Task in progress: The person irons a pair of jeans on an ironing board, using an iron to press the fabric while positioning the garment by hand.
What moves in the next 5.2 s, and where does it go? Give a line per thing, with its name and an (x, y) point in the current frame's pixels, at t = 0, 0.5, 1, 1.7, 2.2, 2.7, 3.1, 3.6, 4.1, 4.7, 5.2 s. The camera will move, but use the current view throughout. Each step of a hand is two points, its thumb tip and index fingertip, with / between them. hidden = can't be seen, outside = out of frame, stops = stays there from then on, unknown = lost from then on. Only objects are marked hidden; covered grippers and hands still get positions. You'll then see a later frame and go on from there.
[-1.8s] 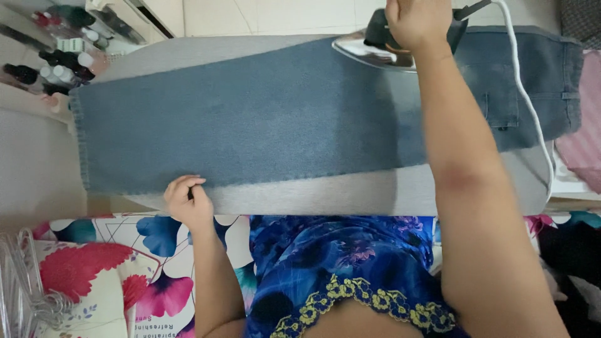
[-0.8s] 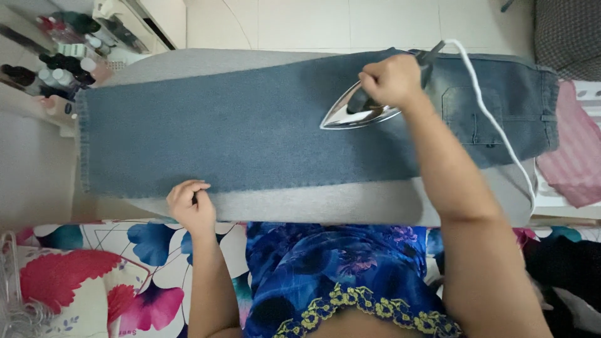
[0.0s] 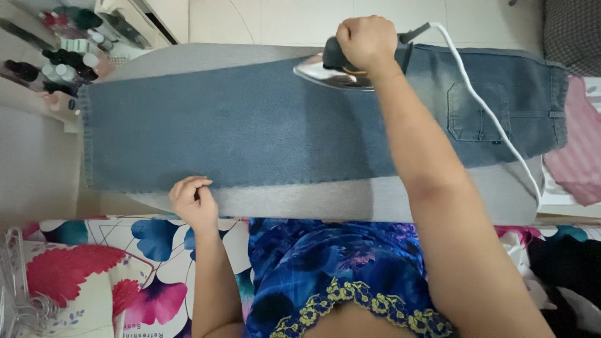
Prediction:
steam iron with white cord: (353, 64) (327, 88) (311, 71) (333, 155) (329, 125) (296, 157) (279, 159) (280, 155) (227, 170) (129, 174) (129, 139)
left hand: (200, 186)/(211, 183) (200, 187)/(211, 186) (200, 186)/(212, 185) (199, 185)/(214, 186) (199, 183)/(213, 184) (220, 189)/(225, 185) (256, 164)/(243, 141) (265, 164)/(248, 143) (209, 172)/(178, 157) (112, 158)/(104, 148) (101, 115)/(68, 103)
right hand: (347, 26)/(357, 45) (319, 53)/(327, 71) (302, 33)/(311, 53) (317, 145)/(329, 154) (315, 105)/(324, 117) (273, 146)/(284, 146) (275, 165)/(272, 146) (489, 227)/(486, 220) (399, 228)/(385, 216) (396, 188)/(388, 189) (398, 188)/(391, 190)

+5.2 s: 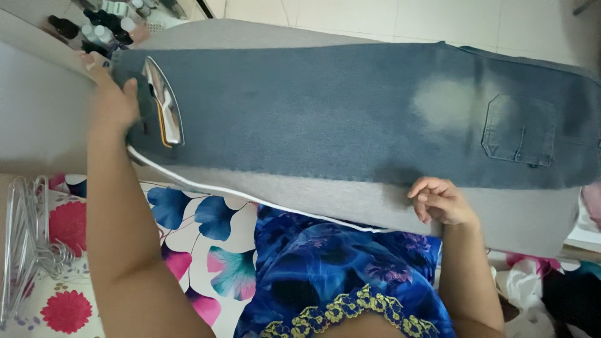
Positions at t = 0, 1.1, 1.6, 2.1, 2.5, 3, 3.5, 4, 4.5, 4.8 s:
steam iron with white cord: (155, 108) (238, 117) (252, 105) (283, 106) (306, 125) (338, 128) (362, 121) (385, 116) (410, 124) (423, 138)
left hand: (131, 80)/(101, 64) (239, 89)/(229, 94) (255, 77)/(234, 70) (284, 74)/(264, 67) (315, 99)/(294, 89) (350, 105)/(328, 94) (379, 99)/(353, 85) (409, 90)/(379, 77) (437, 101)/(411, 92) (452, 118)/(426, 106)
right hand: (418, 197)/(410, 197) (423, 190)/(414, 190) (422, 190)/(415, 185) (419, 189)/(411, 185) (415, 191)/(409, 188) (414, 194)/(408, 191) (413, 192)/(407, 191) (412, 195)/(406, 195) (420, 228)/(407, 232) (415, 236)/(408, 241)

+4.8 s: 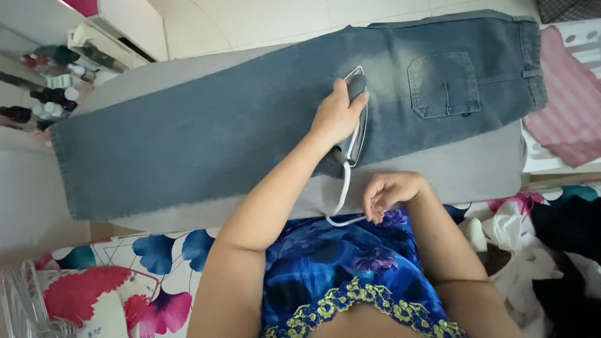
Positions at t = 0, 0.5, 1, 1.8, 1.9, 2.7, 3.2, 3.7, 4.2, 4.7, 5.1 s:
steam iron with white cord: (351, 119) (371, 116) (377, 109) (384, 106) (383, 105) (382, 118) (385, 120) (373, 121) (388, 114) (484, 100) (472, 111)
left hand: (367, 94)/(346, 89) (391, 90)/(372, 95) (398, 82)/(380, 87) (376, 102)/(370, 87) (359, 112)/(359, 89) (329, 134)/(325, 105) (331, 129)/(320, 102) (318, 131)/(313, 103) (328, 134)/(324, 106) (328, 129)/(323, 104) (324, 131)/(319, 104)
right hand: (375, 213)/(369, 220) (369, 211)/(365, 222) (365, 209)/(356, 221) (383, 177)/(376, 184) (394, 169)/(383, 175) (373, 111)/(380, 67) (367, 95)/(382, 64) (365, 95)/(371, 68) (377, 100)/(391, 60) (487, 81)/(499, 72) (457, 82)/(475, 101)

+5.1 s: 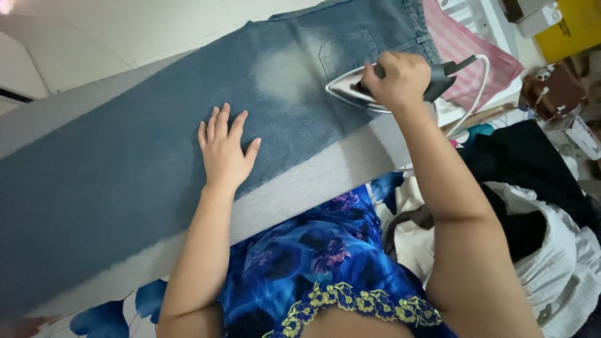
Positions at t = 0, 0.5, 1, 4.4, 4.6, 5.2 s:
steam iron with white cord: (387, 86) (382, 86) (383, 86) (381, 88) (383, 89) (368, 91)
left hand: (257, 138)/(244, 112) (247, 139)/(240, 133) (197, 157)/(188, 149) unknown
right hand: (367, 62)/(387, 77) (365, 67)/(382, 79) (364, 74)/(377, 82) (367, 72)/(380, 84) (364, 78)/(379, 90) (353, 74)/(364, 90)

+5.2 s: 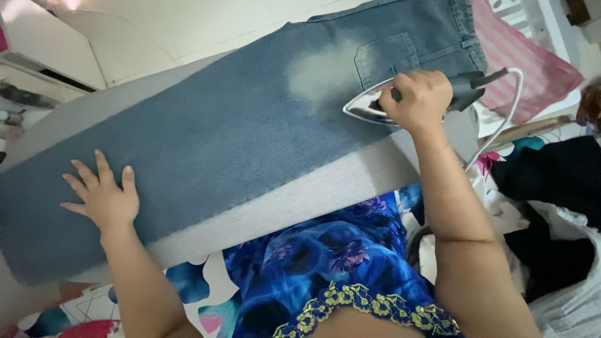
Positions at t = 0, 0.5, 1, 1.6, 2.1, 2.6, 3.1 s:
steam iron with white cord: (408, 100) (409, 76) (404, 48) (393, 31) (391, 31) (389, 34) (391, 47)
left hand: (125, 168)/(95, 153) (106, 181)/(101, 168) (106, 181)/(103, 167) (105, 182)/(103, 168) (105, 182)/(103, 169) stops
right hand: (395, 81)/(405, 98) (388, 49)/(405, 65) (385, 7)/(398, 28) outside/(380, 5) outside/(378, 4) outside/(379, 9) (373, 6)/(383, 23)

